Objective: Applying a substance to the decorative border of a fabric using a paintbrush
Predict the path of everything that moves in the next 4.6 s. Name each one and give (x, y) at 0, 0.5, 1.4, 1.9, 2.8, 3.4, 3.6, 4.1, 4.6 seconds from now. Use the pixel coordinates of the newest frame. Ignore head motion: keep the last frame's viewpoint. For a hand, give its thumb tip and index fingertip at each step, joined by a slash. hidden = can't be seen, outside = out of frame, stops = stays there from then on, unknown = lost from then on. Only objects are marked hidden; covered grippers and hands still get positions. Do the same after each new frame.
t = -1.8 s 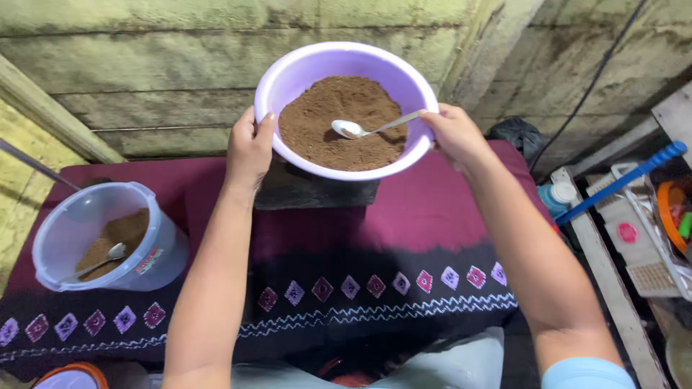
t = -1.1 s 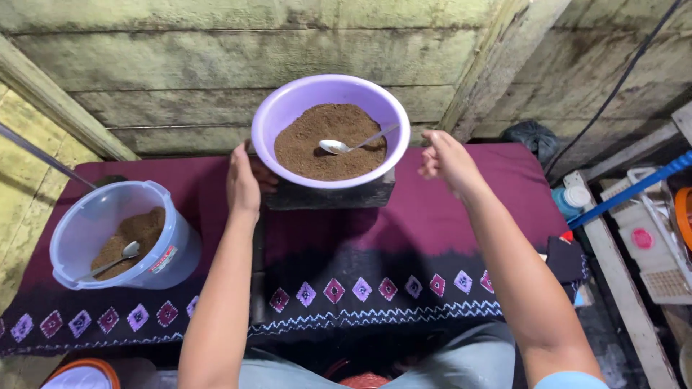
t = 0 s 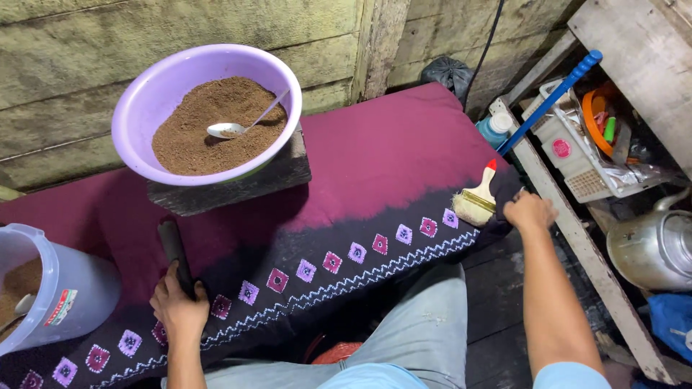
paintbrush with red-tipped handle: (479, 197) (483, 200) (485, 211) (485, 215) stops
dark metal pipe: (176, 257) (177, 257) (179, 263) (226, 265) (250, 233) (412, 200) (446, 186) (440, 184) (444, 195)
left hand: (198, 286)/(173, 262) (199, 288)/(176, 262) (203, 302)/(175, 291) (246, 293)/(253, 278) (228, 289)/(231, 277) (234, 294)/(240, 282) (236, 295)/(241, 280) (237, 296)/(239, 280) (248, 276)/(257, 265)
right hand: (513, 204)/(516, 199) (481, 184)/(499, 182) (484, 187)/(493, 186) (387, 218)/(382, 212) (274, 255)/(281, 242) (417, 236)/(424, 221) (443, 220)/(454, 207) (433, 223)/(447, 211) (469, 214)/(492, 211)

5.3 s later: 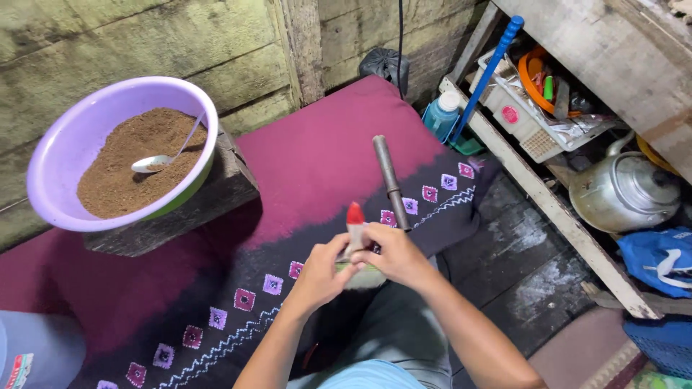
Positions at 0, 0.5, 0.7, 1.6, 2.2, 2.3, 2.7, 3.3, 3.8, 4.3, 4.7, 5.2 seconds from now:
paintbrush with red-tipped handle: (358, 246) (291, 260) (289, 261) (288, 260) (283, 295) (286, 297) (282, 220) (314, 174) (392, 89) (403, 73) (308, 104) (389, 86)
dark metal pipe: (390, 182) (386, 174) (410, 172) (431, 168) (443, 174) stops
left hand: (363, 267)/(363, 239) (291, 259)/(286, 258) (290, 262)/(281, 261) (289, 262)/(280, 259) (282, 301)/(276, 274) (286, 303)/(277, 287) (195, 311)/(180, 304) (187, 331)/(178, 314) (186, 336)/(177, 313) (192, 338)/(181, 312) (189, 337)/(180, 311) (184, 338)/(178, 313)
right hand: (350, 258)/(364, 249) (388, 202)/(400, 194) (409, 200)/(419, 196) (432, 195)/(445, 191) (316, 279)/(306, 252) (287, 294)/(276, 278) (287, 209)/(283, 208) (313, 162)/(317, 168) (390, 73)/(401, 76) (405, 57)/(413, 68) (312, 98)/(307, 95) (390, 73)/(402, 87)

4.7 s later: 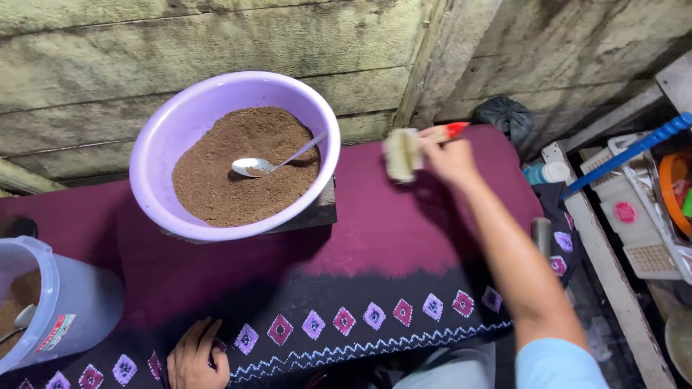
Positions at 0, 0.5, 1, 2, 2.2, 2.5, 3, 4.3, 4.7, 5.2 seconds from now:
paintbrush with red-tipped handle: (418, 148) (509, 151) (345, 266) (223, 332) (175, 359) outside outside (227, 340) (207, 277) (198, 317)
left hand: (216, 350)/(216, 319) (211, 351)/(214, 321) (210, 349)/(214, 323) outside/(112, 387) outside outside outside (190, 366)/(187, 345) (184, 375)/(182, 351) (149, 383)/(151, 355)
right hand: (424, 143)/(420, 137) (517, 139)/(523, 156) (338, 277)/(348, 285) (228, 348)/(228, 357) (197, 368)/(194, 376) outside outside (236, 358)/(243, 359) (191, 290)/(190, 276) (207, 334)/(207, 334)

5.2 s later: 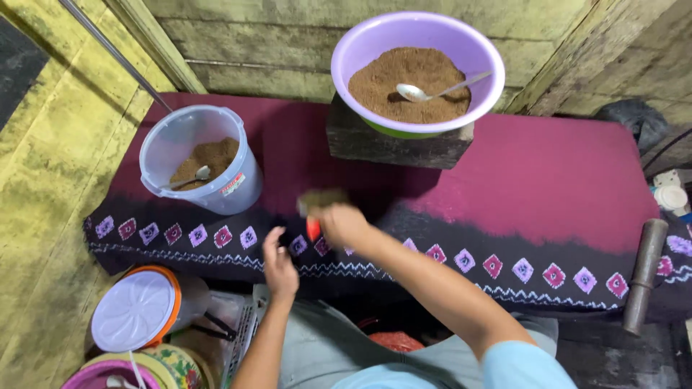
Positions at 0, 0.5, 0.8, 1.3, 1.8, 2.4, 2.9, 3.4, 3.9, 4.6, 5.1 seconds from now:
paintbrush with red-tipped handle: (319, 211) (358, 248) (421, 237) (427, 277) (412, 292) (424, 267) (453, 246) (219, 268) (386, 208) (280, 199) (394, 226)
left hand: (278, 246)/(279, 229) (283, 247)/(288, 237) (285, 250)/(290, 240) (293, 249)/(299, 238) (359, 273)/(368, 262) (431, 264)/(430, 253) (456, 242)/(454, 230) (216, 265)/(212, 255) (388, 206)/(377, 204) (275, 194)/(269, 187) (409, 236)/(403, 216)
right hand: (323, 227)/(322, 227) (358, 256)/(348, 259) (421, 249)/(424, 257) (438, 300)/(431, 279) (412, 304)/(411, 293) (485, 259)/(484, 250) (535, 246)/(548, 230) (537, 247)/(548, 229) (535, 244)/(547, 228) (535, 245)/(547, 229) (402, 250)/(401, 217)

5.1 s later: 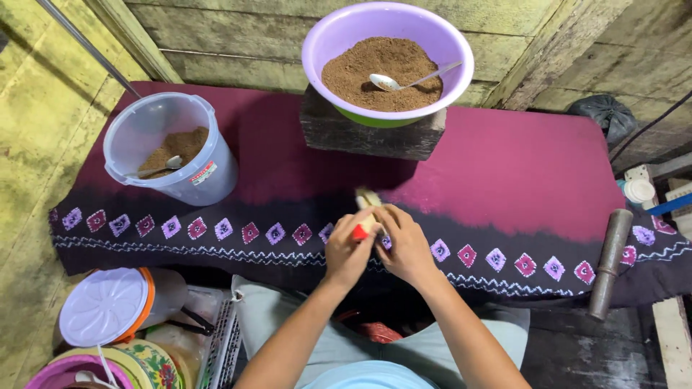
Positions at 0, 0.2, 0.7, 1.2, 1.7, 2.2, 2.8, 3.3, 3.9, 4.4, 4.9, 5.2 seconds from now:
paintbrush with red-tipped handle: (367, 217) (378, 218) (369, 189) (330, 167) (421, 174) (345, 165) (436, 188) (494, 113) (506, 84) (445, 187) (384, 172) (513, 187)
left hand: (381, 227)/(374, 207) (370, 231)/(365, 203) (307, 232)/(301, 211) (304, 234)/(301, 211) (303, 234)/(301, 210) (304, 234)/(302, 211) stops
right hand: (376, 242)/(373, 208) (383, 231)/(380, 212) (362, 188)/(368, 177) (325, 166)/(329, 162) (419, 176)/(422, 168) (339, 166)/(344, 162) (439, 190)/(440, 189) (497, 108)/(497, 102) (514, 90)/(510, 82) (449, 182)/(456, 180) (383, 176)/(382, 166) (514, 189)/(517, 180)

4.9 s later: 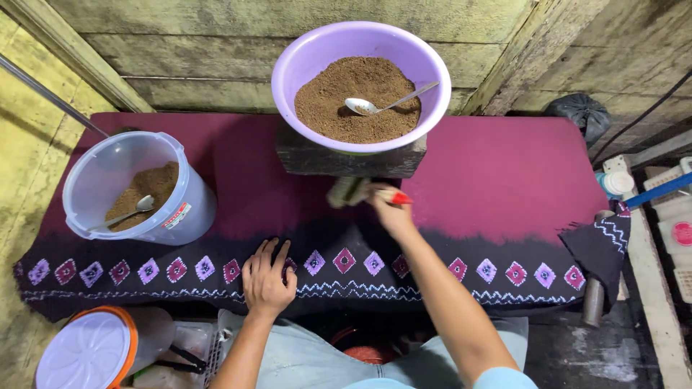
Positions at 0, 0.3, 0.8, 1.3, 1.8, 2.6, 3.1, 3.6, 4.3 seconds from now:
paintbrush with red-tipped handle: (367, 193) (498, 199) (355, 199) (383, 270) (366, 232) (363, 336) (333, 296) (363, 224) (339, 236)
left hand: (290, 267)/(288, 242) (290, 268)/(290, 243) (290, 270)/(288, 245) (289, 269)/(288, 245) (289, 271)/(288, 245) (288, 275)/(287, 249) (284, 280)/(282, 258) stops
right hand: (366, 198)/(364, 188) (499, 201)/(502, 192) (344, 201)/(343, 194) (379, 283)/(393, 281) (360, 240)/(360, 234) (358, 352)/(362, 341) (330, 309)/(330, 309) (354, 237)/(345, 234) (329, 247)/(318, 257)

